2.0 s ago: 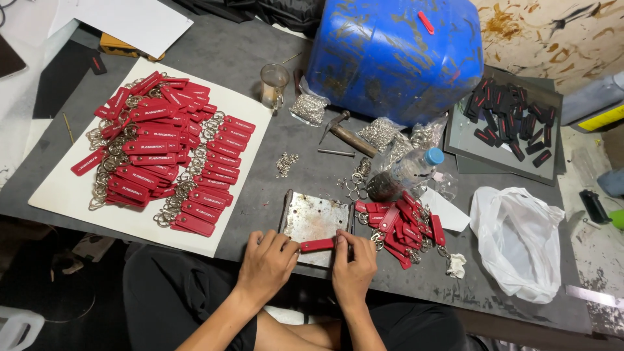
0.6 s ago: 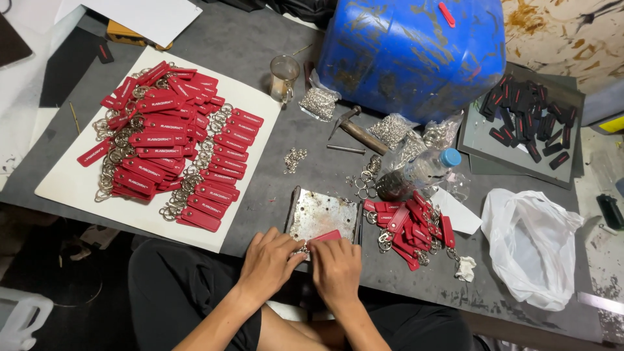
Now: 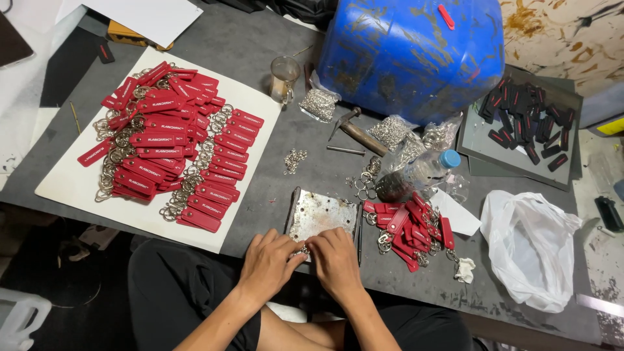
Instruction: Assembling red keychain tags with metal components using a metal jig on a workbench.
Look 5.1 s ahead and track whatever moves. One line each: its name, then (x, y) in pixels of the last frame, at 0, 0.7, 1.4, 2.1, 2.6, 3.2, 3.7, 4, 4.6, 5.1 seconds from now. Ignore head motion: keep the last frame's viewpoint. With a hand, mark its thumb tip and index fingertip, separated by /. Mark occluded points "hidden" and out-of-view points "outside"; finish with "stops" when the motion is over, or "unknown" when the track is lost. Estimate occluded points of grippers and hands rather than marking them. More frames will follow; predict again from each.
red keychain tag with metal clasp: (310, 245) (321, 243) (324, 240) (316, 244) (324, 233) (323, 226) (324, 224) (326, 225) (327, 226) (325, 221)
left hand: (305, 255)/(301, 248) (306, 255)/(302, 247) (306, 253)/(302, 249) (306, 254)/(299, 250) (308, 237)/(302, 240) stops
right hand: (312, 243)/(311, 241) (343, 235)/(343, 230) (319, 252)/(319, 247) (327, 236)/(325, 232) (356, 247)/(351, 241) (334, 227)/(333, 224) (326, 225)/(324, 220) (327, 229)/(328, 224) (318, 238)/(319, 231) (317, 229)/(315, 226)

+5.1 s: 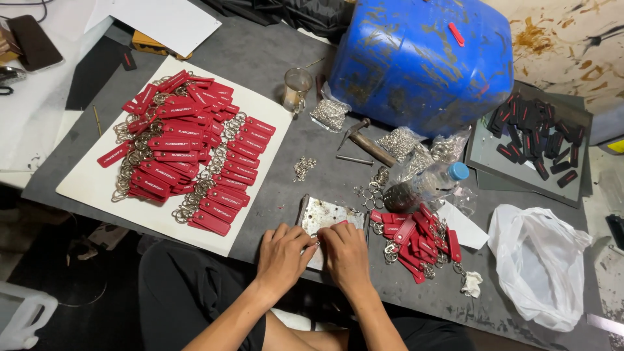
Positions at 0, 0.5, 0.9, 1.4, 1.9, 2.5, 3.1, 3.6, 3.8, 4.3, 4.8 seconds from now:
red keychain tag with metal clasp: (331, 228) (333, 232) (334, 233) (334, 238) (251, 184) (239, 191) (227, 198) stops
red keychain tag with metal clasp: hidden hidden hidden hidden hidden hidden hidden hidden hidden (416, 238) (347, 238)
small stained wiping cloth: hidden hidden hidden (335, 270) (334, 262) (335, 261) (385, 274) (407, 290) (406, 292) (401, 291) (399, 289)
left hand: (314, 247)/(313, 245) (316, 246)/(313, 244) (315, 245)/(313, 244) (317, 245)/(315, 244) (233, 182)/(237, 181) (263, 189)/(270, 178) (307, 220)/(315, 213) (409, 261)/(413, 252) (423, 253)/(418, 237) (410, 236)/(415, 228) (350, 262)/(357, 249)
right hand: (324, 236)/(322, 233) (353, 227)/(354, 226) (326, 249)/(325, 243) (338, 275)/(335, 268) (335, 264)/(332, 259) (338, 264)/(335, 258) (394, 273)/(389, 266) (413, 291)/(410, 279) (412, 295)/(408, 280) (403, 290)/(402, 279) (403, 289)/(403, 279)

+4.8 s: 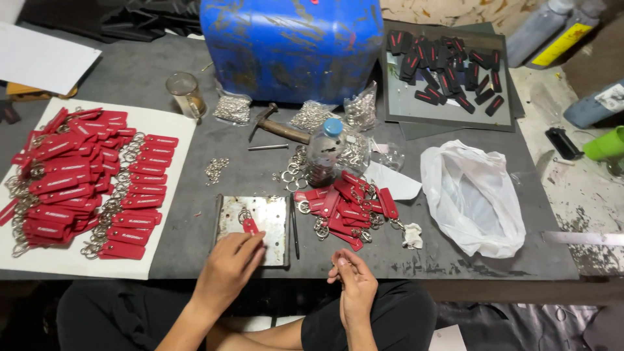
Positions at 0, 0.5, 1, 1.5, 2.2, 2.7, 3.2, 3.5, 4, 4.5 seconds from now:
red keychain tag with metal clasp: (250, 225) (259, 232) (252, 239) (252, 245) (254, 243) (250, 244) (255, 241) (253, 241) (242, 247) (243, 248)
small stained wiping cloth: (338, 261) (339, 262) (304, 270) (284, 267) hidden hidden hidden hidden hidden hidden
left hand: (260, 249)/(261, 234) (244, 230)/(246, 222) (242, 246)/(236, 241) (245, 256)/(239, 253) (240, 252)/(235, 247) (240, 250)/(233, 248) (236, 254)/(237, 244) (236, 254)/(238, 244) (235, 254)/(230, 251) (236, 254)/(230, 252)
right hand: (340, 260)/(342, 251) (340, 262)/(343, 252) (307, 271)/(308, 260) (285, 269)/(285, 259) (264, 252)/(255, 237) (272, 250)/(265, 233) (261, 254)/(254, 242) (258, 250)/(251, 240) (249, 246)/(245, 244) (250, 244)/(246, 241)

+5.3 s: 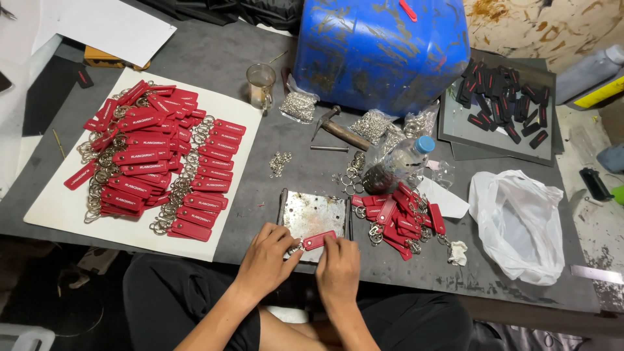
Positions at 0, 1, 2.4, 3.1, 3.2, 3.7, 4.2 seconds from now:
right hand: (329, 245)/(326, 237) (311, 254)/(309, 245) (333, 238)/(330, 227) (311, 244)/(307, 235) (309, 246)/(305, 237) (331, 235)/(331, 227) (314, 257)/(311, 245)

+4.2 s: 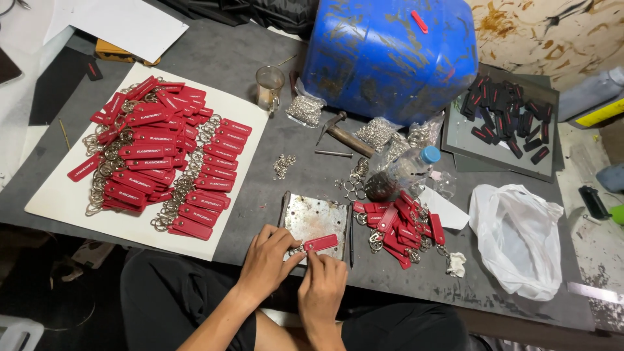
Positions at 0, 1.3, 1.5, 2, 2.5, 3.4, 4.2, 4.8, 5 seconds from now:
clear plastic bottle with blue cap: (402, 174) (402, 174) (404, 173) (405, 208) (338, 225) (345, 222) (407, 169) (406, 175) (406, 175)
small stained wiping cloth: hidden (384, 267) (398, 258) (421, 263) (392, 254) (392, 257) (385, 278) (352, 257) hidden
left hand: (302, 254)/(295, 250) (378, 212)/(364, 176) (417, 202)/(394, 151) (391, 229)/(415, 184) (335, 244)/(372, 216) (346, 243)/(384, 215) (423, 191)/(413, 151) (305, 246)/(304, 229) (307, 251)/(304, 240)
right hand: (314, 261)/(311, 250) (394, 263)/(387, 252) (410, 257)/(403, 244) (431, 260)/(424, 246) (401, 254)/(394, 240) (399, 257)/(392, 241) (393, 274)/(384, 264) (358, 259)/(351, 251) (329, 244)/(323, 237)

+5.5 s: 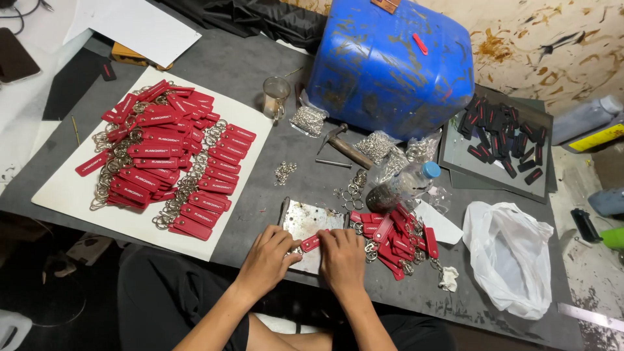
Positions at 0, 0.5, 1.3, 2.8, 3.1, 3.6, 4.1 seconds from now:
right hand: (319, 241)/(318, 232) (311, 244)/(308, 239) (313, 253)/(312, 245) (329, 242)/(329, 235) (309, 256)/(307, 248) (324, 241)/(323, 233) (336, 232)/(336, 224)

